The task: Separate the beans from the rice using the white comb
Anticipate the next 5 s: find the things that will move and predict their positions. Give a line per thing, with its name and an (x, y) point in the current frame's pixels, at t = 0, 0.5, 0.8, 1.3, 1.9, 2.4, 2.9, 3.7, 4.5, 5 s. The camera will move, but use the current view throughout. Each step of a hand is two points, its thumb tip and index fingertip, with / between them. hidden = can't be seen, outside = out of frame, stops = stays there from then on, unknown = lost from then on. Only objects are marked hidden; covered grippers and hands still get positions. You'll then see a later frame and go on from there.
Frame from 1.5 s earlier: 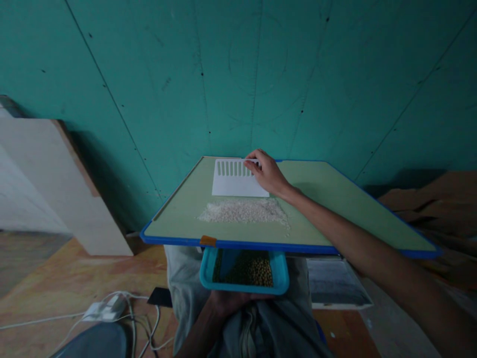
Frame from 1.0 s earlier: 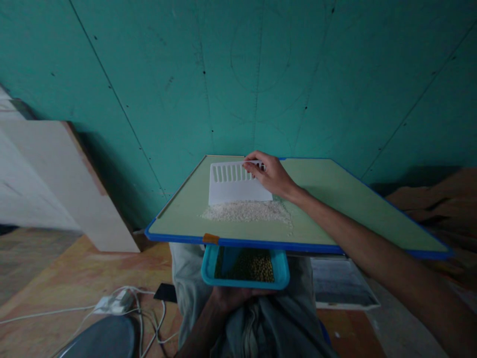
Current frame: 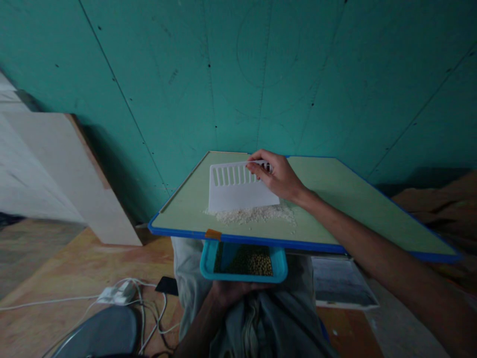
white slotted comb: (242, 187) (240, 194) (235, 202) (231, 209) (239, 189) (250, 173) (246, 178) (248, 176) (250, 171) (249, 175)
pile of white rice: (250, 215) (249, 219) (249, 217) (249, 213) (249, 208) stops
right hand: (246, 165)/(248, 167) (244, 171)/(246, 172) (239, 182)/(242, 182) (235, 188)/(238, 189) (245, 171)/(248, 172) (258, 155)/(258, 157) (252, 160)/(252, 163) (253, 158)/(253, 159) (255, 155)/(254, 156) (253, 157)/(254, 160)

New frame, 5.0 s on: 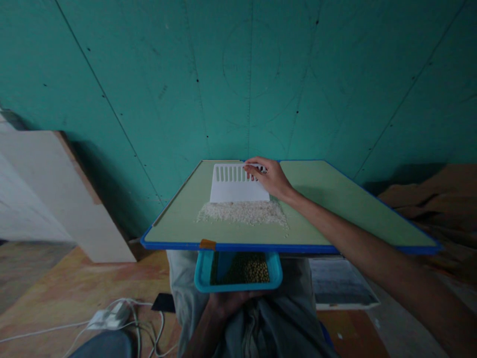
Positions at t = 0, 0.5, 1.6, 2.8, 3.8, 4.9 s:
white slotted comb: (239, 183) (238, 185) (239, 185) (235, 192) (230, 199) (223, 209)
pile of white rice: (241, 212) (242, 214) (242, 214) (242, 219) (243, 223) hidden
right hand: (241, 166)/(243, 169) (241, 166)/(242, 167) (241, 166)/(241, 169) (236, 171)/(235, 173) (232, 178)/(230, 179) (227, 192)/(226, 190)

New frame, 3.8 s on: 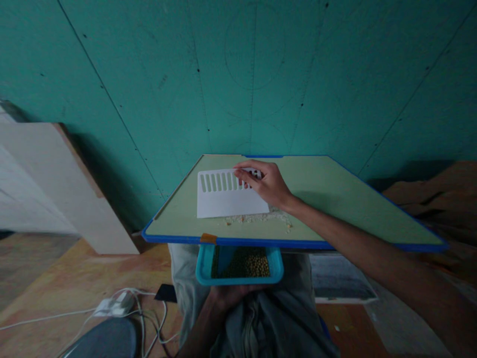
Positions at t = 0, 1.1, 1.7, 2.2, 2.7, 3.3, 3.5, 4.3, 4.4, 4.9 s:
white slotted comb: (231, 193) (224, 203) (221, 207) (220, 209) (219, 211) (281, 196) (280, 201) (263, 212) (260, 213) (237, 214)
blue plastic tray of beans: (240, 263) (239, 263) (239, 262) (240, 263) (240, 263) (260, 268) (267, 270) (265, 272) stops
pile of white rice: (244, 218) hidden hidden hidden hidden (232, 205) stops
left hand: (228, 254)/(245, 245) (224, 253)/(242, 248) (224, 251)/(245, 246) (225, 252)/(245, 248) (226, 251)/(245, 245) (247, 258)/(271, 253) (256, 261)/(280, 257) (252, 263)/(273, 260) stops
right hand: (234, 172)/(232, 173) (229, 185)/(228, 183) (228, 189)/(225, 186) (226, 190)/(224, 187) (224, 193)/(222, 190) (294, 179)/(291, 175) (290, 185)/(288, 181) (272, 194)/(269, 192) (269, 194)/(266, 192) (245, 195)/(244, 191)

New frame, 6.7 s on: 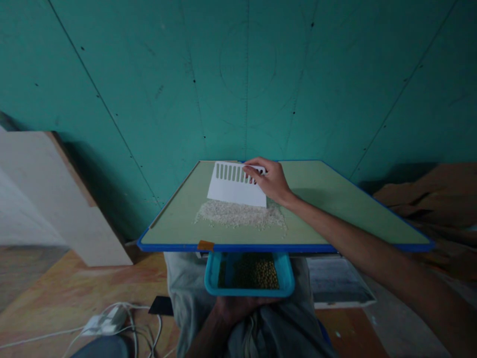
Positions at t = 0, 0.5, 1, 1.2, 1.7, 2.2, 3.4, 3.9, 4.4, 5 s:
white slotted comb: (238, 185) (244, 180) (235, 185) (234, 186) (236, 185) (235, 185) (236, 185) (277, 212) (270, 211) (234, 190)
blue plastic tray of beans: (249, 272) (249, 272) (249, 272) (249, 272) (248, 272) (249, 272) (249, 272) (255, 274) (268, 280) (249, 274)
left hand: (232, 260)/(256, 253) (234, 261)/(254, 250) (233, 260)/(255, 251) (232, 260)/(255, 251) (233, 260)/(255, 250) (233, 260)/(254, 249) (229, 260)/(254, 251) (243, 264)/(260, 253) (252, 266)/(276, 265) (235, 260)/(255, 249)
right hand: (243, 167)/(243, 168) (249, 163)/(248, 164) (243, 166)/(243, 168) (243, 165)/(243, 167) (243, 166)/(243, 167) (242, 166)/(243, 167) (249, 167)/(248, 166) (290, 196)/(288, 192) (282, 195)/(279, 192) (235, 172)/(234, 171)

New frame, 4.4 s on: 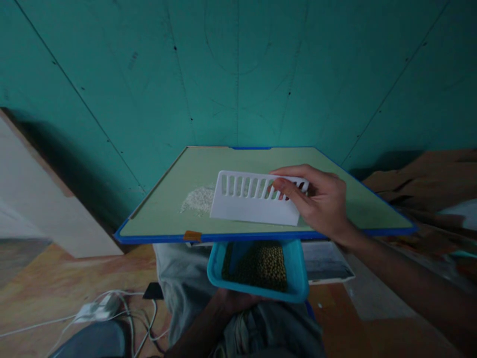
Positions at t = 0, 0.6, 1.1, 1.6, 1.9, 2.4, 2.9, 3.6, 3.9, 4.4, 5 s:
white slotted comb: (259, 199) (220, 177) (213, 175) (217, 174) (228, 162) (225, 165) (221, 169) (234, 190) (235, 178) (247, 164) (204, 180)
blue plastic tray of beans: (257, 267) (238, 262) (237, 259) (236, 260) stops
pile of white rice: (201, 201) (201, 201) (228, 204) (229, 204) (228, 198) (230, 198) (229, 201) (229, 199) (230, 200) (230, 192) (232, 196)
left hand: (242, 255)/(266, 252) (224, 249)/(244, 237) (217, 247)/(245, 241) (218, 248)/(242, 242) (222, 250)/(240, 238) (218, 250)/(241, 238) (219, 254)/(237, 241) (216, 250)/(238, 238) stops
right hand: (272, 182)/(269, 178) (220, 156)/(220, 156) (216, 155)/(216, 154) (220, 154)/(221, 155) (233, 142)/(233, 144) (227, 148)/(227, 148) (224, 148)/(223, 149) (236, 162)/(234, 162) (236, 158)/(236, 158) (254, 148)/(254, 149) (215, 163)/(215, 154)

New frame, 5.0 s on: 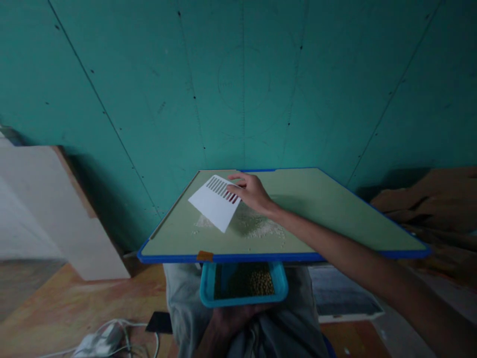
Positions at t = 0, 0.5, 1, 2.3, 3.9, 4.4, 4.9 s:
white slotted comb: (218, 203) (199, 211) (246, 201) (285, 199) (256, 183) (282, 165) (291, 180)
pile of white rice: (242, 217) (252, 209) (252, 215) (251, 210) (260, 203) stops
left hand: (228, 272)/(246, 256) (225, 273)/(246, 259) (229, 274)/(244, 257) (222, 270)/(243, 266) unknown
right hand: (227, 187)/(227, 180) (210, 197)/(202, 196) (258, 192)/(252, 192) (296, 185)/(289, 176) (257, 173)/(253, 173) (286, 154)/(287, 158) (293, 171)/(287, 162)

